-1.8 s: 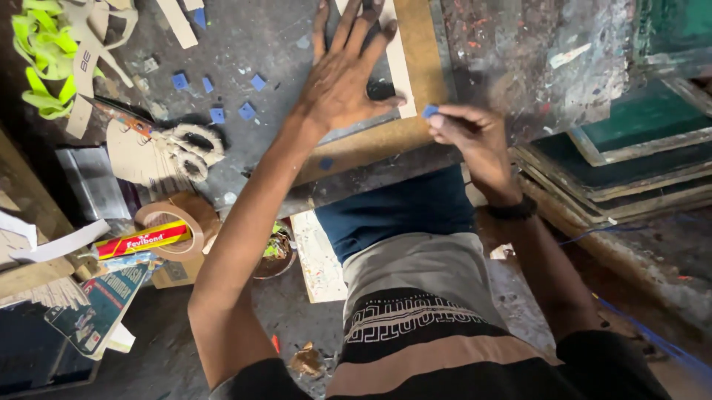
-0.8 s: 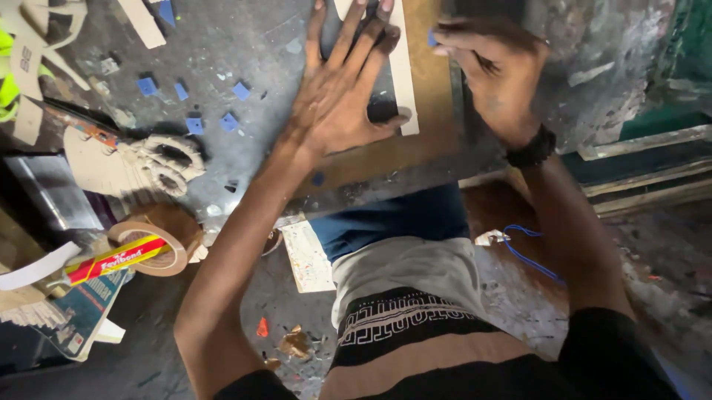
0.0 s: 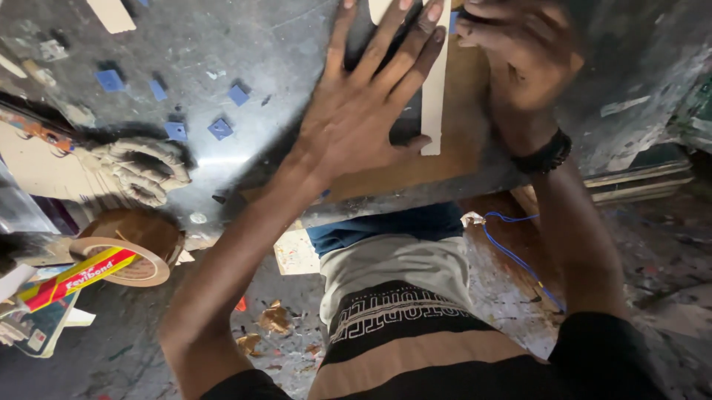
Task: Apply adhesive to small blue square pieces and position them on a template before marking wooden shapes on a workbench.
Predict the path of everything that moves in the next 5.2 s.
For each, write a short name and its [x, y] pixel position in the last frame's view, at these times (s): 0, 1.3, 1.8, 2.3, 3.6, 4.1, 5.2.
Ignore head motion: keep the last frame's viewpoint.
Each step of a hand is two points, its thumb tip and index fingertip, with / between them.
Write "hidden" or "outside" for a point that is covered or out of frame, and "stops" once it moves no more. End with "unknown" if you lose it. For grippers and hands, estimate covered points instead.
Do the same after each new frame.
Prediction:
small blue square piece: [454, 21] [455, 21] [459, 28] [468, 26] outside outside outside
left hand: [426, 143]/[438, 29] [427, 139]/[437, 27] [424, 138]/[436, 30] [435, 142]/[447, 28] [420, 96]/outside [430, 94]/outside [429, 105]/outside
right hand: [481, 29]/[463, 28] [484, 25]/[465, 24] [495, 38]/[485, 16] [489, 42]/[480, 32] outside outside outside

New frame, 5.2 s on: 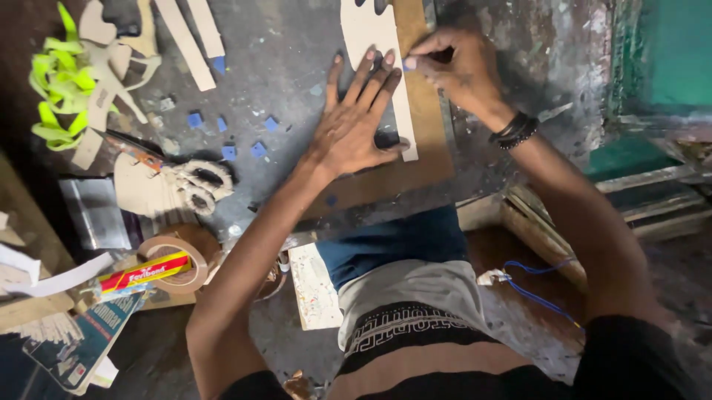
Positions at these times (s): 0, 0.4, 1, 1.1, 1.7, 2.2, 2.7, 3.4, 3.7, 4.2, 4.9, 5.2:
left hand: [402, 153]/[393, 70] [402, 153]/[392, 68] [403, 150]/[396, 70] [404, 149]/[393, 68] [402, 147]/[392, 65] [401, 146]/[390, 65] [402, 146]/[390, 62] stops
right hand: [411, 60]/[415, 53] [414, 54]/[423, 38] [408, 60]/[420, 52] [415, 56]/[418, 50] [405, 59]/[410, 48] [398, 59]/[405, 50] [400, 57]/[405, 48] [398, 56]/[405, 47] [396, 57]/[406, 46] [400, 56]/[404, 47] [398, 56]/[405, 42] [398, 54]/[406, 42]

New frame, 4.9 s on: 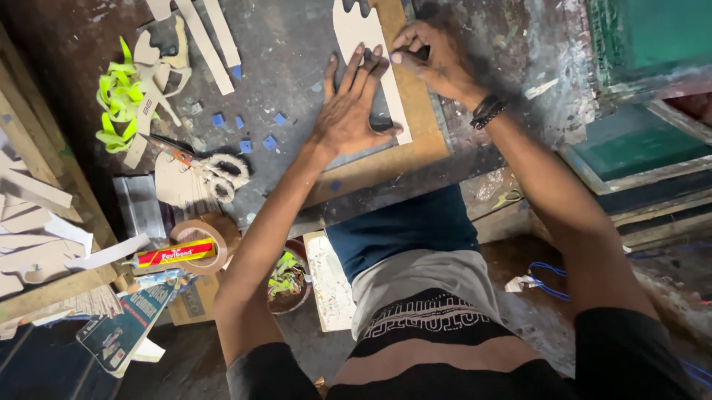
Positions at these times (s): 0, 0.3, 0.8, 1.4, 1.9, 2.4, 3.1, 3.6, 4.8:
left hand: [398, 138]/[382, 60] [400, 140]/[382, 62] [398, 143]/[382, 62] [396, 143]/[381, 62] [397, 141]/[379, 58] [396, 141]/[377, 64] [394, 139]/[379, 62] [386, 130]/[376, 65] [301, 207]/[293, 193]
right hand: [394, 59]/[399, 47] [393, 58]/[400, 46] [392, 59]/[400, 49] [396, 55]/[399, 47] [392, 55]/[399, 47] [389, 69]/[398, 44] [407, 76]/[393, 58] [426, 89]/[411, 65] [408, 219]/[403, 213]

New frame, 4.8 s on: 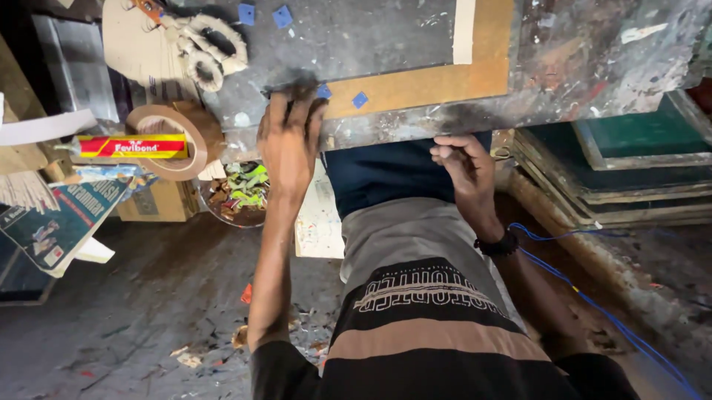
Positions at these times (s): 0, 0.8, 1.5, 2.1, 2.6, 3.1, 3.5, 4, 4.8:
small blue square piece: [323, 92] [396, 138] [422, 143] [485, 111] [524, 90] [517, 43] [505, 23] [487, 37] [481, 26]
left hand: [321, 109]/[315, 87] [387, 158]/[378, 137] [402, 167]/[389, 147] [425, 191]/[419, 185] [411, 94]/[425, 81] [464, 49]/[473, 15] [463, 58]/[469, 24] [465, 54]/[472, 20] [464, 59]/[469, 26]
right hand: [443, 150]/[438, 142] [433, 142]/[416, 136] [440, 142]/[428, 144] [499, 116]/[487, 108] [539, 94]/[527, 87] [519, 55]/[526, 44] [509, 34]/[517, 18] [503, 66]/[495, 37] [499, 46]/[489, 30]

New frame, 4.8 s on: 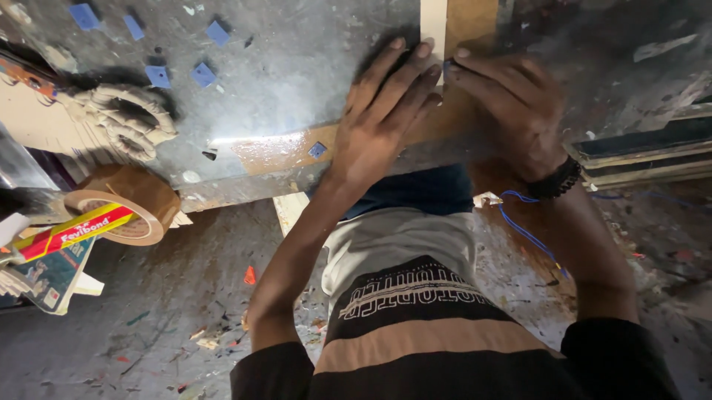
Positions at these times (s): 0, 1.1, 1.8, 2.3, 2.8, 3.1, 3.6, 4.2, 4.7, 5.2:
right hand: [472, 89]/[458, 75] [462, 71]/[477, 71] [467, 85]/[455, 67] [475, 93]/[450, 73] [463, 107]/[438, 74] [481, 98]/[447, 76] [467, 105]/[449, 79] [478, 103]/[447, 77] [477, 71]/[462, 46] [465, 48]/[475, 31]

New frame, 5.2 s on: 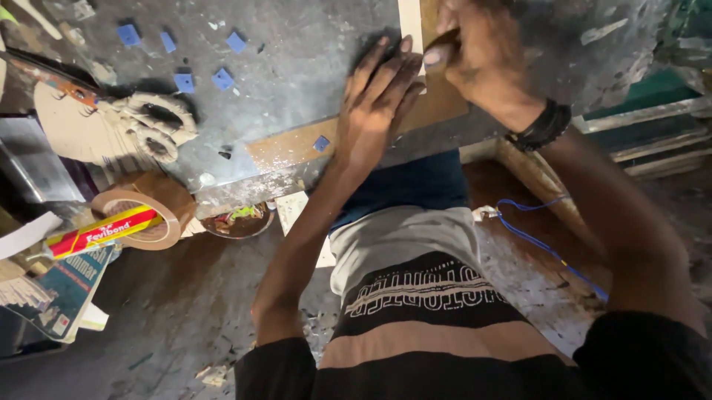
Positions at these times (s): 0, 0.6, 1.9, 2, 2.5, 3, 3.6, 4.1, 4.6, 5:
small blue square piece: [320, 143] [320, 143] [320, 143] [320, 143] [320, 143] [320, 143] [320, 143] [320, 143] [320, 144] [411, 139]
left hand: [418, 88]/[416, 57] [416, 93]/[416, 63] [424, 62]/outside [423, 61]/outside [427, 65]/outside [424, 68]/outside [371, 88]/[355, 42] [325, 154]/[304, 131] [327, 155]/[313, 143] [407, 154]/[406, 142]
right hand: [440, 47]/[446, 29] [429, 56]/[437, 21] [447, 47]/[449, 6] [441, 46]/[447, 7] [437, 51]/[448, 12] [445, 56]/[450, 18] [472, 99]/[476, 69] [438, 122]/[434, 101] [407, 154]/[397, 137] [417, 153]/[416, 141]

